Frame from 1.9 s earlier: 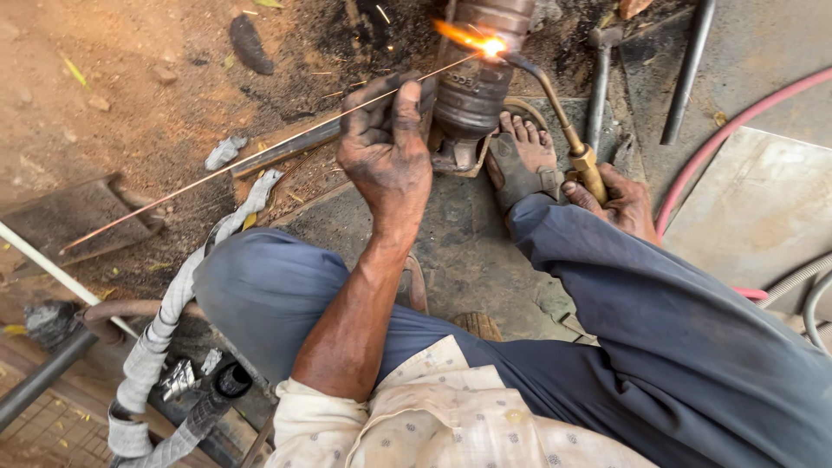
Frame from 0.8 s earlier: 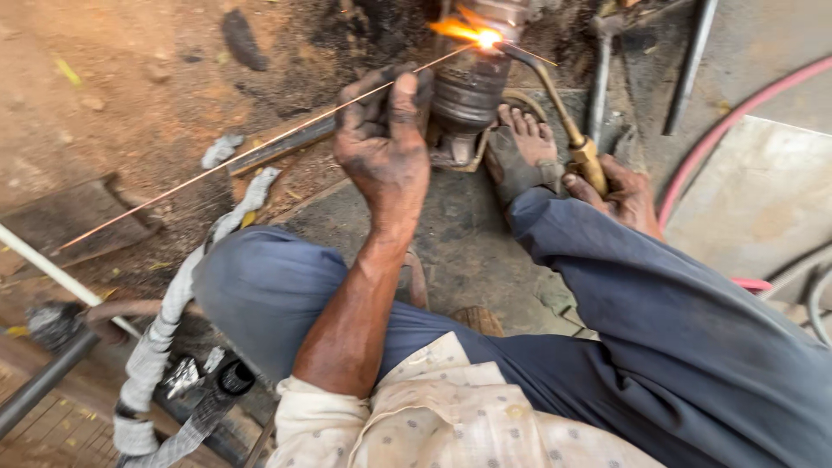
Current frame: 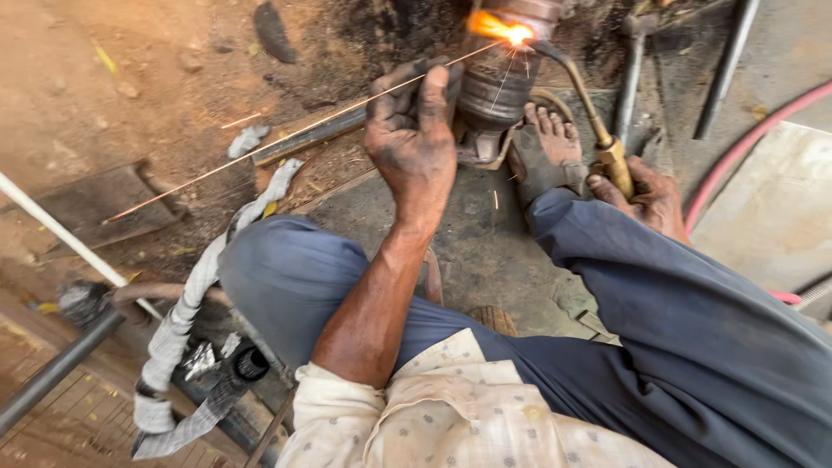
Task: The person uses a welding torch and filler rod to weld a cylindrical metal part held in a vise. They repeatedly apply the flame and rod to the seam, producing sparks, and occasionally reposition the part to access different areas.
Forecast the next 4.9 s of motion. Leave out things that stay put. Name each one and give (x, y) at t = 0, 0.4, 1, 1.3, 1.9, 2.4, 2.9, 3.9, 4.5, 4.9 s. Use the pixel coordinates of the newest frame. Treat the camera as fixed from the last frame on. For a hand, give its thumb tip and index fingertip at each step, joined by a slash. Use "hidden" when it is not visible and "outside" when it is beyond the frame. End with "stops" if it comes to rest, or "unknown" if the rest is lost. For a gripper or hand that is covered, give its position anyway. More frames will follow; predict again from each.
brass welding torch: (605, 140) (603, 139) (602, 148) (602, 152) (599, 147) (599, 150) stops
thin copper filler rod: (303, 131) (310, 132) (307, 140) (310, 141) (312, 138) (318, 139) (319, 140) (334, 142) stops
left hand: (438, 81)/(430, 69) (441, 85)/(429, 70) (440, 92)/(431, 78) (441, 95)/(431, 81) (439, 85)/(431, 74) (442, 90)/(432, 79) (443, 92)/(433, 81) (451, 99)/(442, 89) (455, 98)/(448, 87) (455, 97)/(450, 88)

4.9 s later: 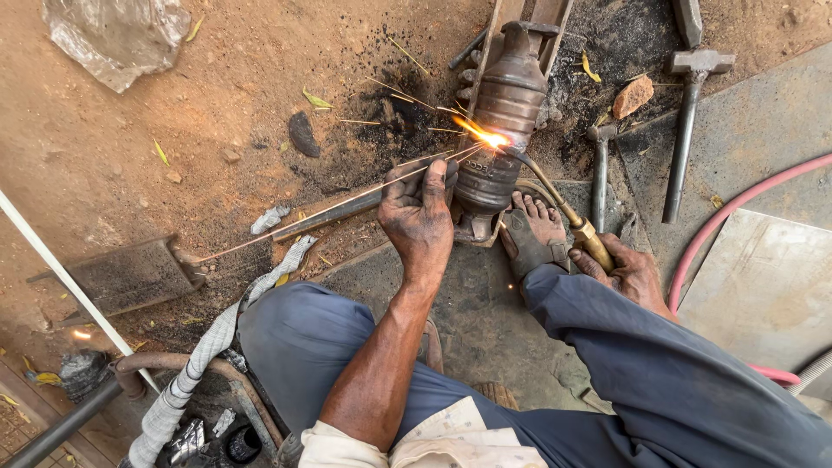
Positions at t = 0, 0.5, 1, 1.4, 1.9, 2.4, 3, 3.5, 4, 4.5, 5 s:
brass welding torch: (577, 221) (577, 219) (580, 219) (580, 219) (579, 217) (579, 215) (580, 214) (580, 211) (667, 170) (665, 176) (680, 167)
thin copper filler rod: (335, 205) (336, 204) (338, 201) (338, 204) (335, 203) (337, 201) (336, 202) (337, 202) (423, 193) (493, 186) (507, 171)
left hand: (439, 168)/(434, 162) (441, 167)/(435, 161) (444, 164)/(437, 157) (445, 165)/(439, 158) (445, 164)/(437, 160) (445, 163)/(439, 158) (449, 160)/(441, 153) (449, 157)/(440, 152) (477, 225)/(472, 212) (494, 230)/(461, 198) (511, 230)/(469, 197)
right hand: (575, 259)/(578, 246) (576, 258)/(581, 249) (579, 256)/(584, 248) (578, 256)/(585, 247) (577, 255)/(584, 246) (578, 254)/(583, 244) (578, 252)/(584, 241) (578, 251)/(585, 242) (641, 217)/(650, 203) (638, 221)/(644, 210) (649, 215)/(655, 206)

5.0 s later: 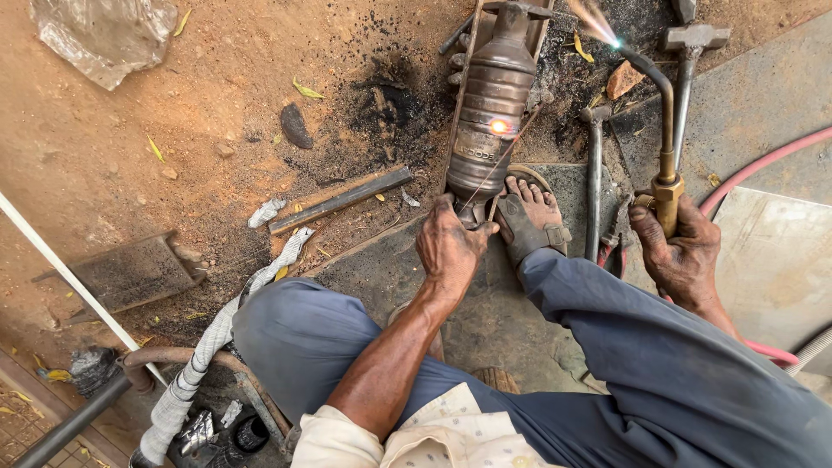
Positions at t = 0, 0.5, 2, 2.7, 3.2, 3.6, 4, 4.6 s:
brass welding torch: (667, 161) (672, 169) (574, 206) stops
thin copper filler rod: (494, 169) hidden (341, 205) (342, 202) (343, 200) (342, 198) (343, 197) (344, 188)
left hand: (500, 227)/(456, 196) (505, 219)/(451, 205) (442, 166)/(435, 156) (441, 164)/(434, 155) (440, 162)/(433, 153) stops
right hand: (636, 210)/(643, 200) (634, 222)/(634, 217) (571, 247)/(571, 241) (570, 244)/(570, 238) stops

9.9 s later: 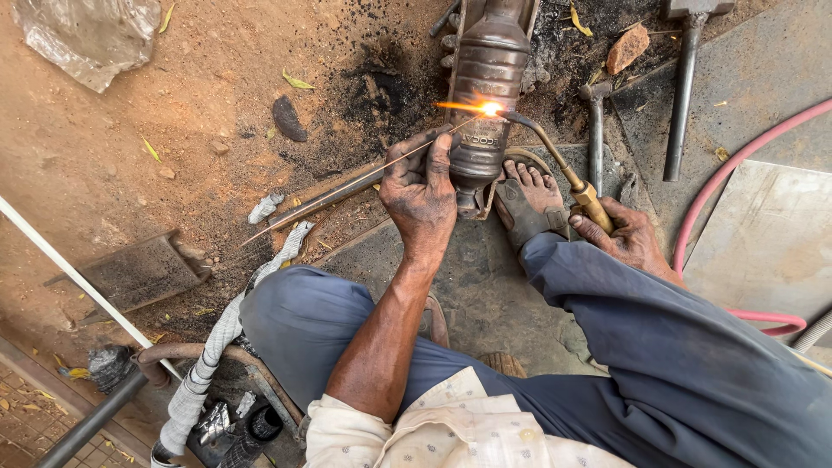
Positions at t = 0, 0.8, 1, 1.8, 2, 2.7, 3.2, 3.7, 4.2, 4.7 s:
thin copper filler rod: (359, 179) (358, 175) (357, 176) (356, 168) (353, 162) stops
left hand: (443, 144)/(436, 135) (441, 142)/(434, 135) (441, 142)/(434, 135) (435, 141)/(427, 132) (421, 140)/(408, 129) stops

